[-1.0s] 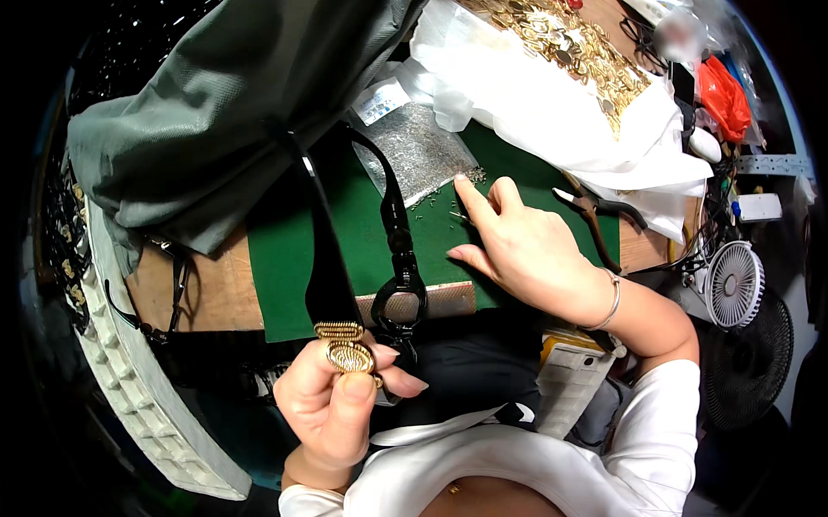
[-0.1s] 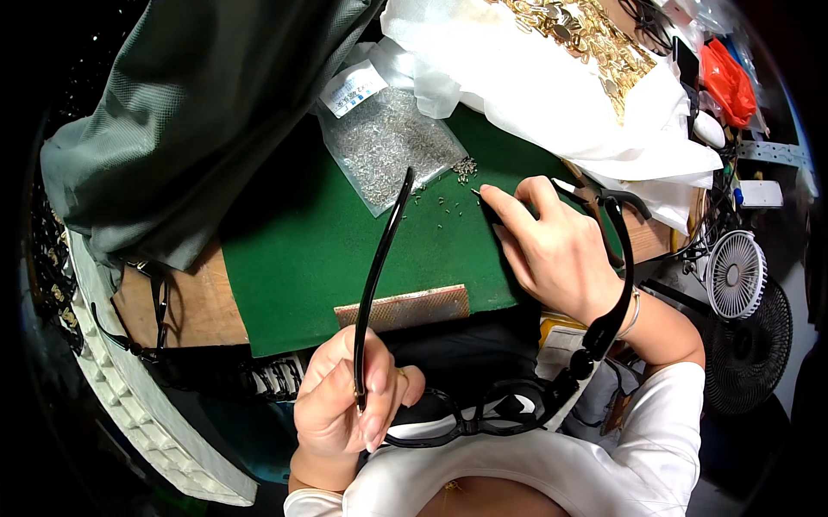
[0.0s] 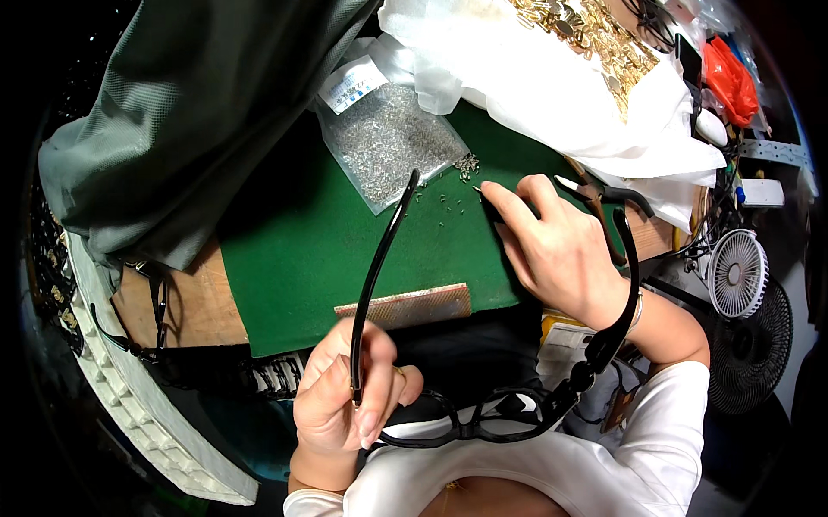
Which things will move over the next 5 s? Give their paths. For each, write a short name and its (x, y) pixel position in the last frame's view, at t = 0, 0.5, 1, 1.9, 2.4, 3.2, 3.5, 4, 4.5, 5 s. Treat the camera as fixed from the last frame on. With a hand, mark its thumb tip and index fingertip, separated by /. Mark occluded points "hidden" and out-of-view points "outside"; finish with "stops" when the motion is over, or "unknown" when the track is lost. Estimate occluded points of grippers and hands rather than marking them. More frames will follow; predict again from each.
black glasses frame with gold ornament: (466, 424) (450, 447) (456, 453) (455, 442) (451, 443) (439, 420) (446, 433) (462, 425) (416, 384) (155, 342)
small electric screwdriver: (499, 213) (456, 377) (457, 374) (469, 382) (525, 298) (503, 246) (459, 374) (468, 384) (471, 280) (464, 267)
left hand: (328, 356)/(372, 340) (338, 333)/(388, 308) (353, 328)/(396, 310) (364, 323)/(411, 308) (329, 330)/(376, 360) (338, 324)/(386, 292) (346, 332)/(403, 306) (360, 333)/(414, 299) (379, 345)/(359, 307) (132, 352)/(110, 366)
right hand: (517, 231)/(494, 192) (448, 373)/(411, 358) (442, 366)/(402, 359) (436, 364)/(412, 353) (510, 305)/(492, 284) (513, 239)/(492, 207) (435, 377)/(410, 382) (431, 364)/(411, 354) (449, 306)/(441, 277) (453, 282)/(449, 255)

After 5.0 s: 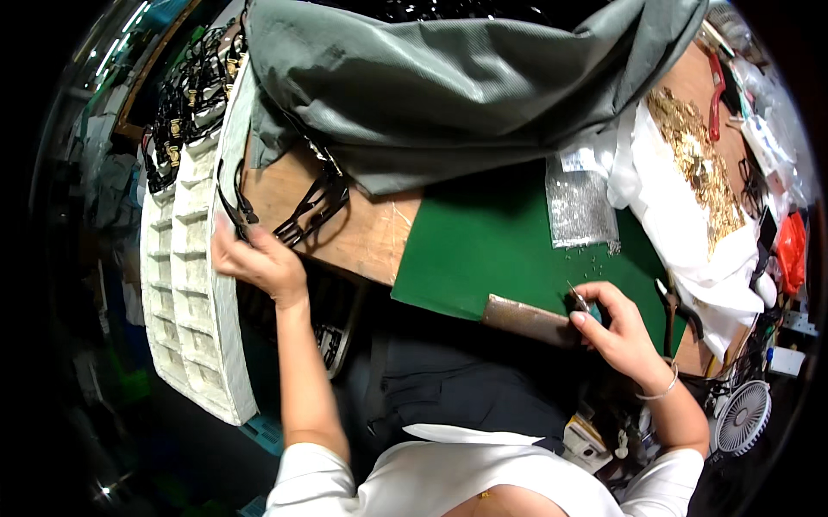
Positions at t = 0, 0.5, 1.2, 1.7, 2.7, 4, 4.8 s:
black glasses frame with gold ornament: (295, 225) (234, 220) (184, 137) hidden hidden hidden hidden
small electric screwdriver: (586, 310) (595, 312) (613, 301) (642, 303) (695, 278) (633, 330) (609, 308)
black glasses frame with gold ornament: (321, 204) (231, 209) (188, 127) hidden hidden hidden hidden
black glasses frame: hidden hidden hidden hidden (482, 35) (543, 291) (541, 307)
gold metal ornament: hidden hidden hidden hidden hidden (584, 322) (462, 267)
left hand: (265, 216)/(224, 209) (275, 271)/(290, 246) (197, 165)/(196, 130) outside/(585, 3) outside (573, 344)/(584, 314) (449, 283)/(477, 279)
right hand: (576, 316)/(578, 299) (585, 313)/(589, 300) (594, 302)/(597, 291) (627, 307)/(623, 288) (682, 267)/(678, 267) (595, 332)/(608, 310) (589, 314)/(606, 265)

